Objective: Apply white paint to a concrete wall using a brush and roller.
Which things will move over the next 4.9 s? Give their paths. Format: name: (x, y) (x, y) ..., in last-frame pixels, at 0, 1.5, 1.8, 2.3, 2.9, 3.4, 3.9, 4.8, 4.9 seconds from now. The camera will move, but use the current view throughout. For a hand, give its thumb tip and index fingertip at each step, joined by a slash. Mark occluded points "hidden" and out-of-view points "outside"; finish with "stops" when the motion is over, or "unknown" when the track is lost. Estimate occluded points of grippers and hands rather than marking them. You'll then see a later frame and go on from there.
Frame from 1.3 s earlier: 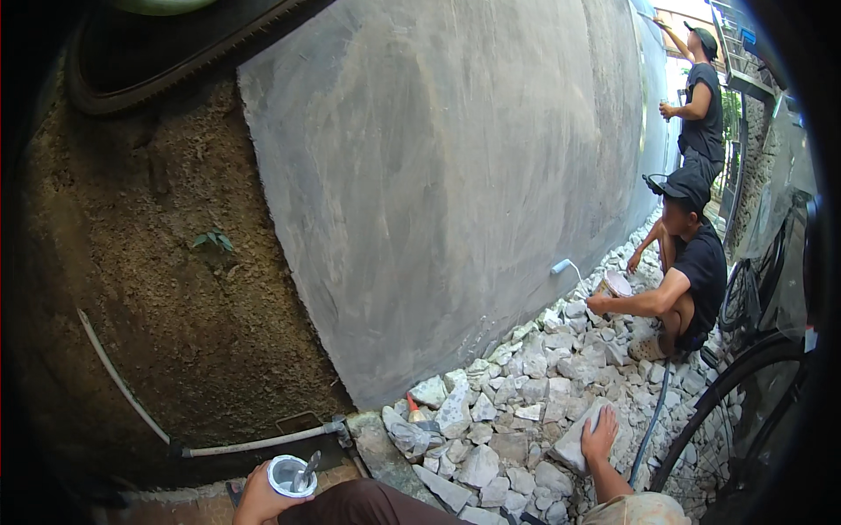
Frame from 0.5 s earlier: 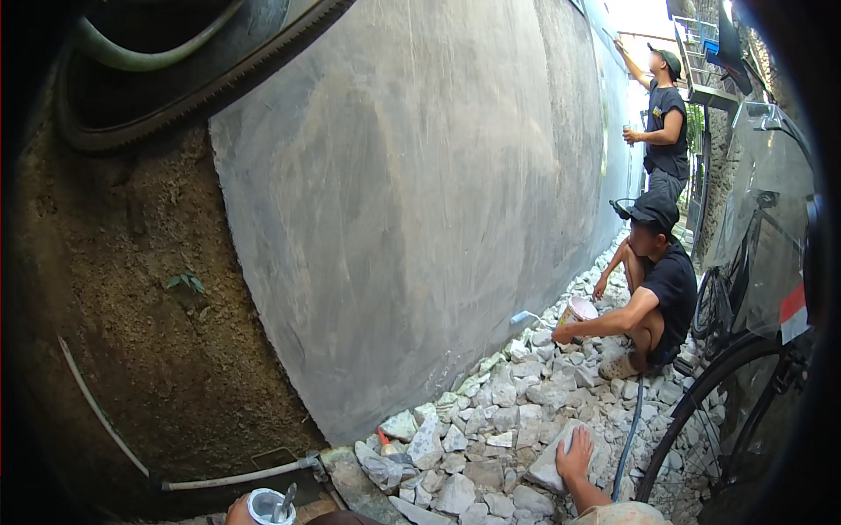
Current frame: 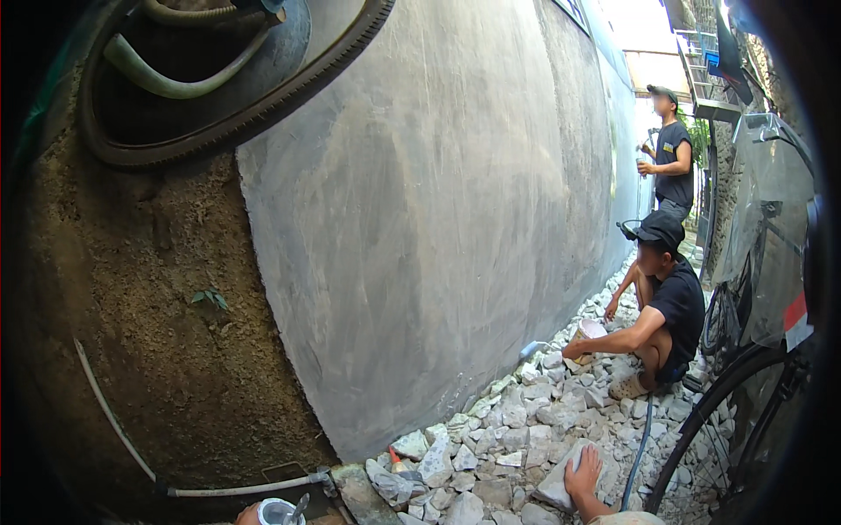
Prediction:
small white paint cup: (277, 514) hidden hidden hidden hidden hidden (278, 514) (263, 514) (258, 514)
paintbrush with gray handle: (297, 511) hidden hidden hidden hidden hidden (296, 511) (276, 512) (274, 512)
left hand: outside/(278, 509) outside/(285, 510) outside/(282, 514) outside/(279, 520) outside outside/(276, 512) outside/(281, 513) outside/(271, 520) outside/(266, 516)

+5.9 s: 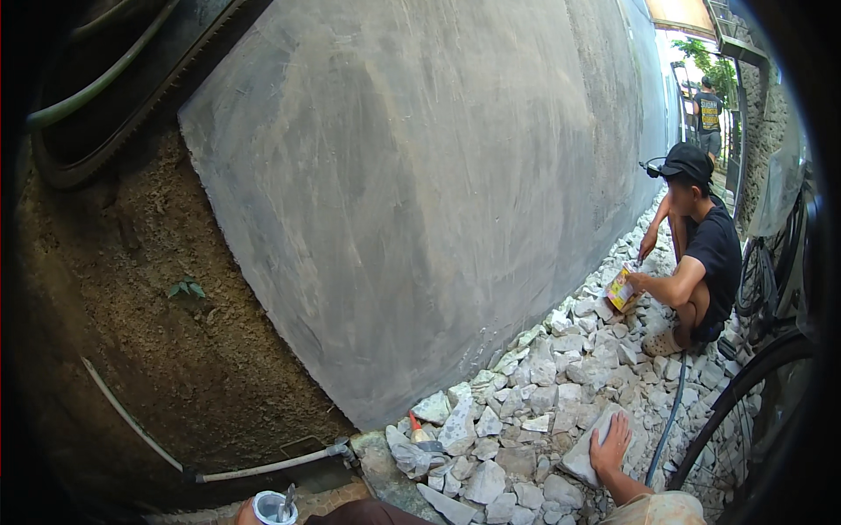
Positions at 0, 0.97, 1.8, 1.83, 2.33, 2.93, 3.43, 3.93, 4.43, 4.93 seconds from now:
small white paint cup: (273, 509) (299, 501) (267, 500) (268, 500) (294, 502) (302, 500) (325, 523) (334, 519) (348, 503) (379, 482)
paintbrush with gray handle: (286, 504) (313, 495) (286, 501) (287, 501) (306, 497) (320, 496) (347, 524) (361, 520) (365, 512) (398, 493)
left hand: (295, 524)/(281, 503) (313, 517)/(298, 489) outside/(275, 503) (288, 524)/(275, 502) (312, 515)/(298, 492) (327, 519)/(305, 489) outside/(326, 506) outside/(343, 508) (370, 524)/(358, 486) (392, 509)/(379, 469)
right hand: (596, 435)/(616, 416) (598, 432)/(617, 414) (597, 437)/(617, 418) (597, 437)/(617, 418) (598, 434)/(617, 415) (492, 471)/(492, 452) outside/(325, 506) outside/(357, 513) (382, 515)/(367, 512) (417, 500)/(401, 495)

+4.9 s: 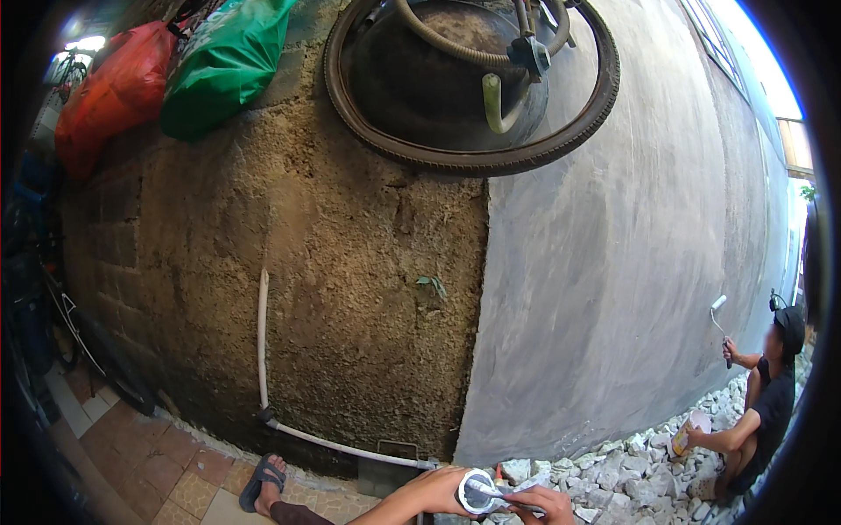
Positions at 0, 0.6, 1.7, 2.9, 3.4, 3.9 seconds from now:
small white paint cup: (477, 492) (465, 506) (435, 509) (422, 498) stops
paintbrush with gray handle: (505, 496) (497, 504) (472, 515) (470, 502) (475, 497) (477, 495)
left hand: (475, 516)/(481, 483) (460, 522)/(468, 491) outside/(438, 501) (425, 524)/(428, 488) stops
right hand: (512, 508)/(509, 497) (505, 506)/(505, 499) outside/(478, 514) (499, 498)/(494, 494) stops

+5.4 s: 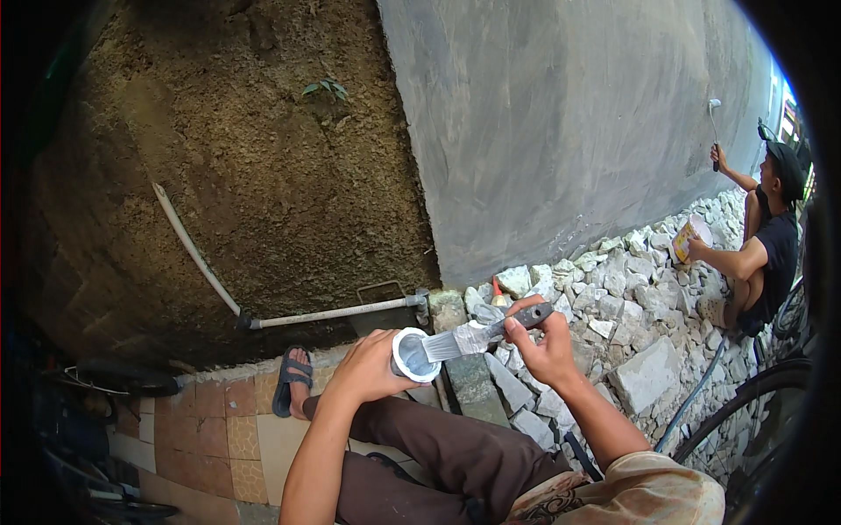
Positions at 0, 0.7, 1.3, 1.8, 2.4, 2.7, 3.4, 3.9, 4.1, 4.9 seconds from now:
small white paint cup: (415, 356) (413, 354) (407, 346) (404, 345) (404, 348) (400, 337) stops
paintbrush with gray handle: (484, 335) (482, 336) (531, 293) (575, 285) (582, 241) (594, 104) (558, 242) (583, 54) (589, 78) (572, 81)
left hand: (426, 384)/(415, 341) (424, 383)/(414, 339) (421, 376)/(405, 332) (421, 376)/(404, 332) (419, 374)/(405, 334) (416, 367)/(400, 324) stops
right hand: (509, 323)/(511, 319) (503, 326)/(506, 325) (565, 279)/(560, 279) (608, 291)/(594, 290) (583, 266)/(583, 262) (600, 142)/(603, 134) (564, 254)/(569, 250) (602, 72)/(605, 71) (605, 107)/(608, 98) (592, 92)/(593, 87)

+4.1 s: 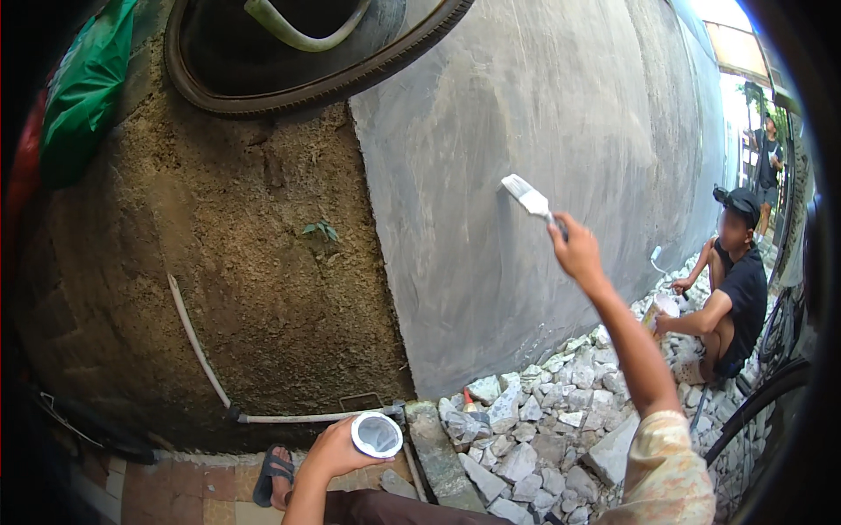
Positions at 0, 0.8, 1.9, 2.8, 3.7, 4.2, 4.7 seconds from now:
small white paint cup: (376, 436) (374, 434) (369, 433) (371, 438) (364, 437) (358, 431) (352, 436)
paintbrush with gray handle: (536, 205) (523, 209) (515, 241) (497, 349) (488, 391) (475, 144) (480, 385)
left hand: (391, 461)/(376, 425) (390, 460)/(374, 423) (385, 458)/(366, 422) (388, 463)/(372, 427) (381, 461)/(364, 428) (376, 457)/(359, 421) (373, 461)/(354, 426)
right hand: (550, 229)/(553, 220) (540, 216)/(541, 210) (529, 248)/(532, 243) (503, 354)/(509, 352) (490, 392)/(497, 388) (489, 181)/(494, 172) (484, 384)/(490, 379)

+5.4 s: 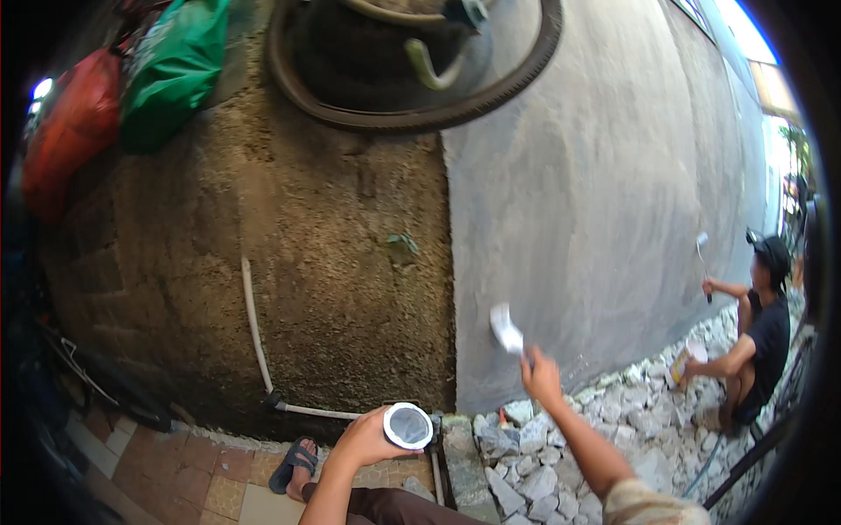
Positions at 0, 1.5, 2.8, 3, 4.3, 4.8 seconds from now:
small white paint cup: (407, 427) (404, 427) (396, 432) (392, 430) stops
paintbrush with gray handle: (513, 339) (498, 221) (505, 382) (506, 463) stops
left hand: (419, 451)/(406, 415) (418, 452)/(406, 418) (410, 454)/(402, 423) (404, 451)/(399, 422) (403, 458)/(392, 429) (400, 458)/(390, 428)
right hand: (523, 359)/(527, 352) (512, 263)/(515, 251) (511, 387)/(517, 382) (516, 479)/(519, 470) stops

